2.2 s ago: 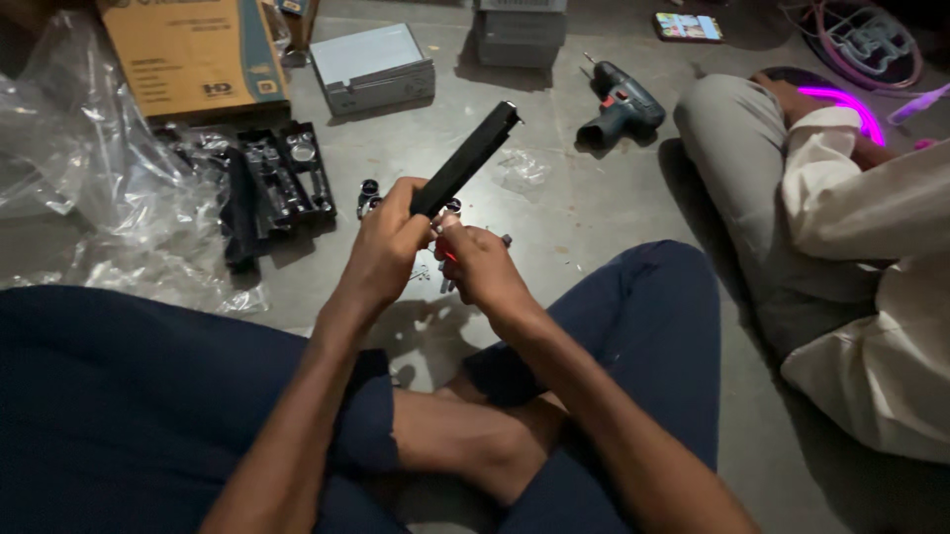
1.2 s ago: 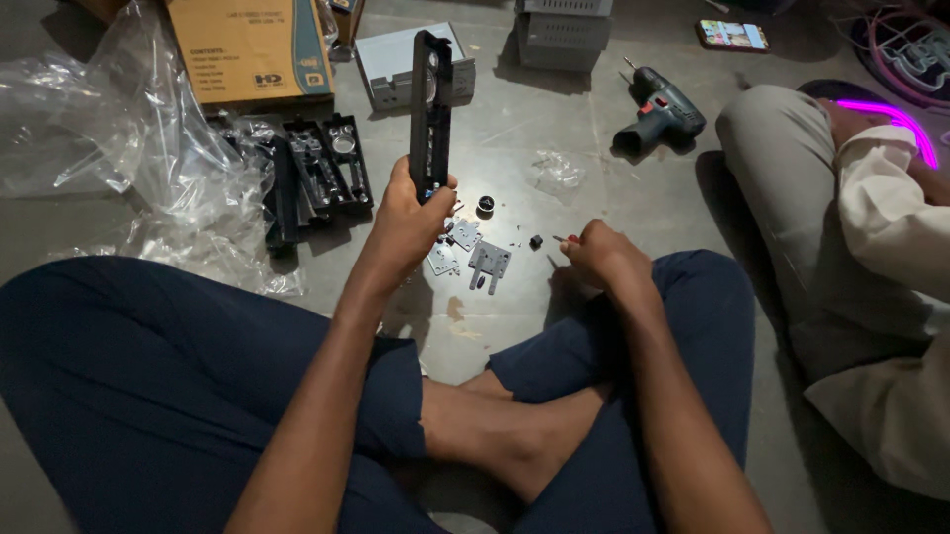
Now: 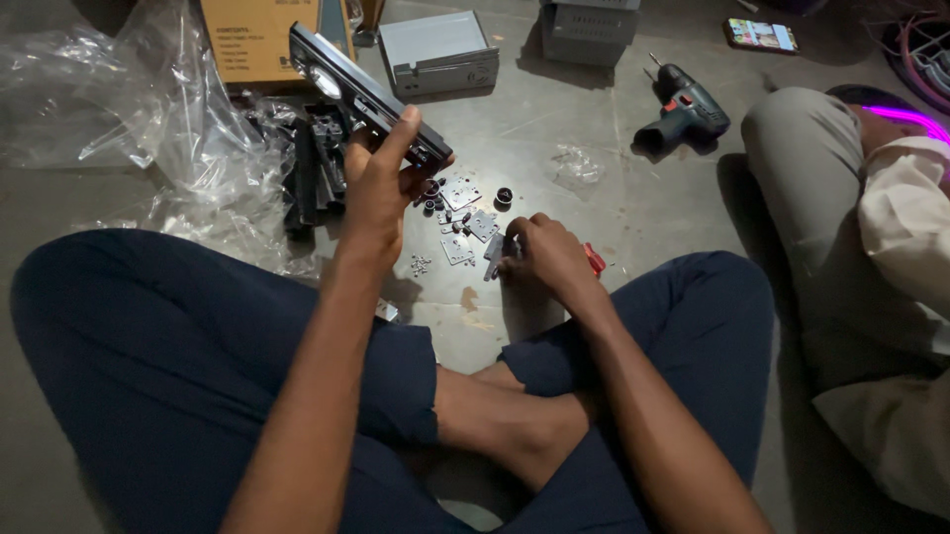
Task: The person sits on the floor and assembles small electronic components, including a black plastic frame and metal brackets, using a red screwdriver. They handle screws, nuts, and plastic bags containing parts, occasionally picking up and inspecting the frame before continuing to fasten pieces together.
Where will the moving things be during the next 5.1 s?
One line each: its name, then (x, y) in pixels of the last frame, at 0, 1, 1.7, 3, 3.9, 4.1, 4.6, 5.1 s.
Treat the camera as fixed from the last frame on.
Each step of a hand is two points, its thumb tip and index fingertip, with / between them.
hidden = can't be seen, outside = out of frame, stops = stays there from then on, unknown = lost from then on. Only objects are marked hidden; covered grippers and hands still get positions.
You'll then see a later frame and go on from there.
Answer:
black plastic faceplate frame: (371, 101) (359, 110) (374, 102) (403, 137) (432, 142) (438, 138) stops
flat metal bracket: (497, 252) (527, 271) hidden (525, 264) stops
left hand: (412, 114)/(405, 122) (406, 118)/(397, 132) (404, 106)/(416, 131) (432, 134)/(452, 148) (466, 149)/(477, 159) (472, 154)/(482, 169) (479, 157)/(479, 176) (475, 158)/(476, 180)
right hand: (506, 262)/(513, 236) (532, 256)/(542, 246) (476, 244)/(461, 225) (504, 192)/(509, 173) (514, 187)/(513, 165) (511, 194)/(502, 168) (513, 204)/(502, 187) (510, 207)/(498, 193)

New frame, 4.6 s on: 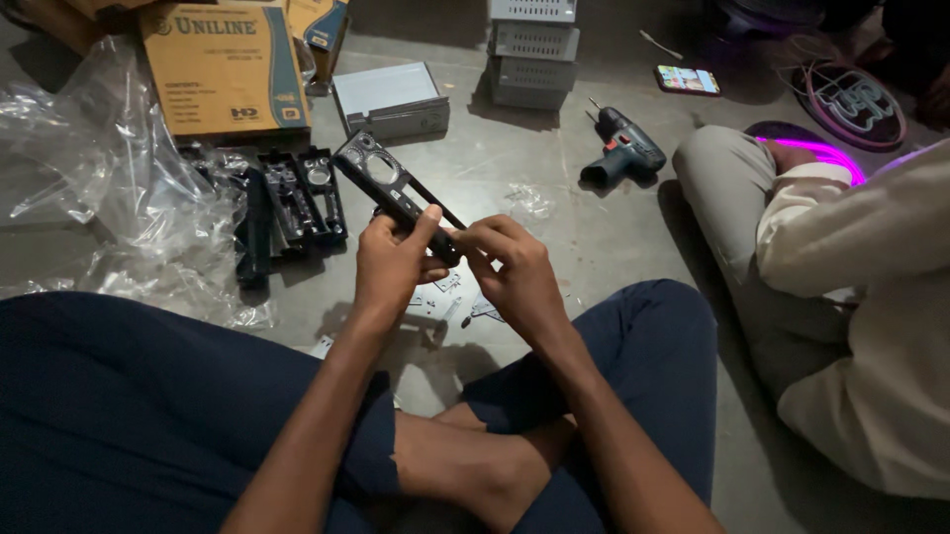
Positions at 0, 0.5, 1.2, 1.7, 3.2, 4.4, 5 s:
black plastic faceplate frame: (398, 197) (394, 198) (384, 201) (396, 196) (407, 201) (418, 185) (424, 198)
left hand: (432, 209)/(434, 225) (429, 209)/(432, 229) (413, 202)/(417, 223) (428, 204)/(436, 221) (442, 224)/(447, 239) (440, 207)/(445, 218) (436, 211)/(441, 221)
right hand: (467, 250)/(455, 235) (464, 253)/(452, 241) (452, 248)/(446, 227) (462, 246)/(456, 229) (470, 263)/(468, 259) (472, 245)/(479, 226) (474, 250)/(490, 225)

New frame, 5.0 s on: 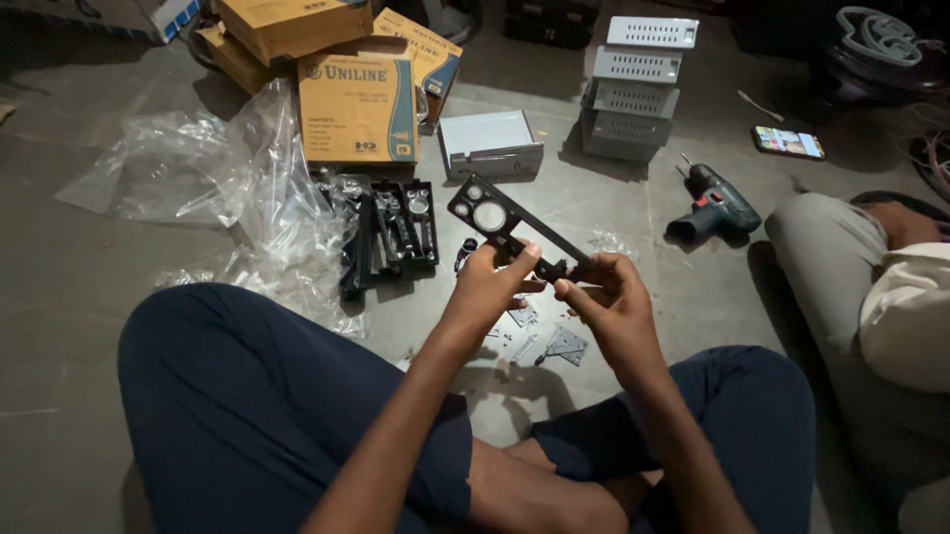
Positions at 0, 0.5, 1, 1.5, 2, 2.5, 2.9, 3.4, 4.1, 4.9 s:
black plastic faceplate frame: (520, 231) (523, 224) (461, 246) (441, 222) (439, 216) (439, 216) hidden hidden hidden hidden
clear plastic bag: (282, 190) (282, 190) (282, 190) (282, 190) (294, 225) (374, 228) (537, 233) (536, 281) (548, 247) (414, 293)
left hand: (535, 245)/(536, 255) (495, 216)/(506, 225) (364, 203)/(344, 214) (327, 254)/(286, 225) (282, 174)/(271, 182) unknown
right hand: (565, 285)/(581, 264) (557, 287)/(575, 262) (490, 298)/(494, 275) (448, 279)/(438, 241) (510, 293)/(511, 279) (547, 279)/(544, 265) (596, 268)/(601, 236) (644, 258)/(621, 259) (624, 261)/(610, 246) (531, 318)/(548, 310)

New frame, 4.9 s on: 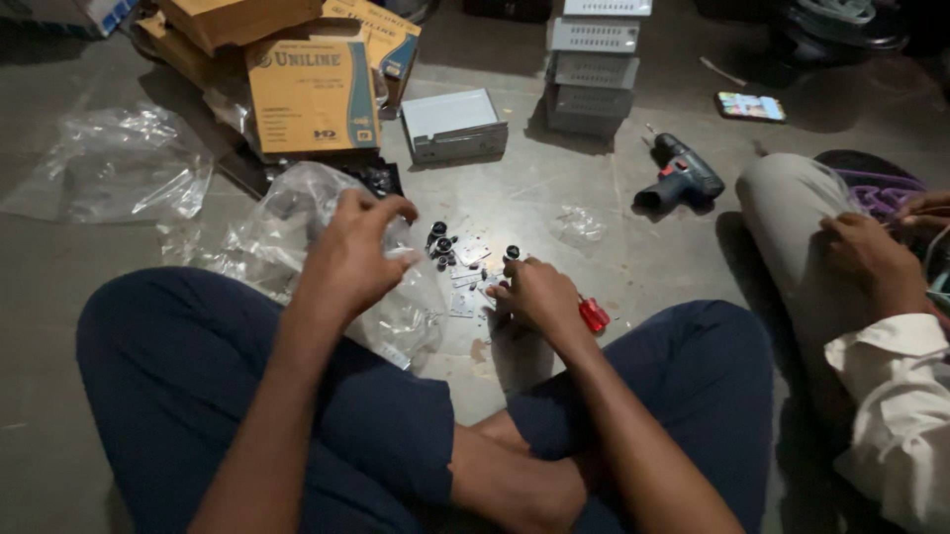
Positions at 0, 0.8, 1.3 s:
right hand: (495, 292)/(512, 283) (550, 312)/(551, 300) (552, 318)/(552, 301)

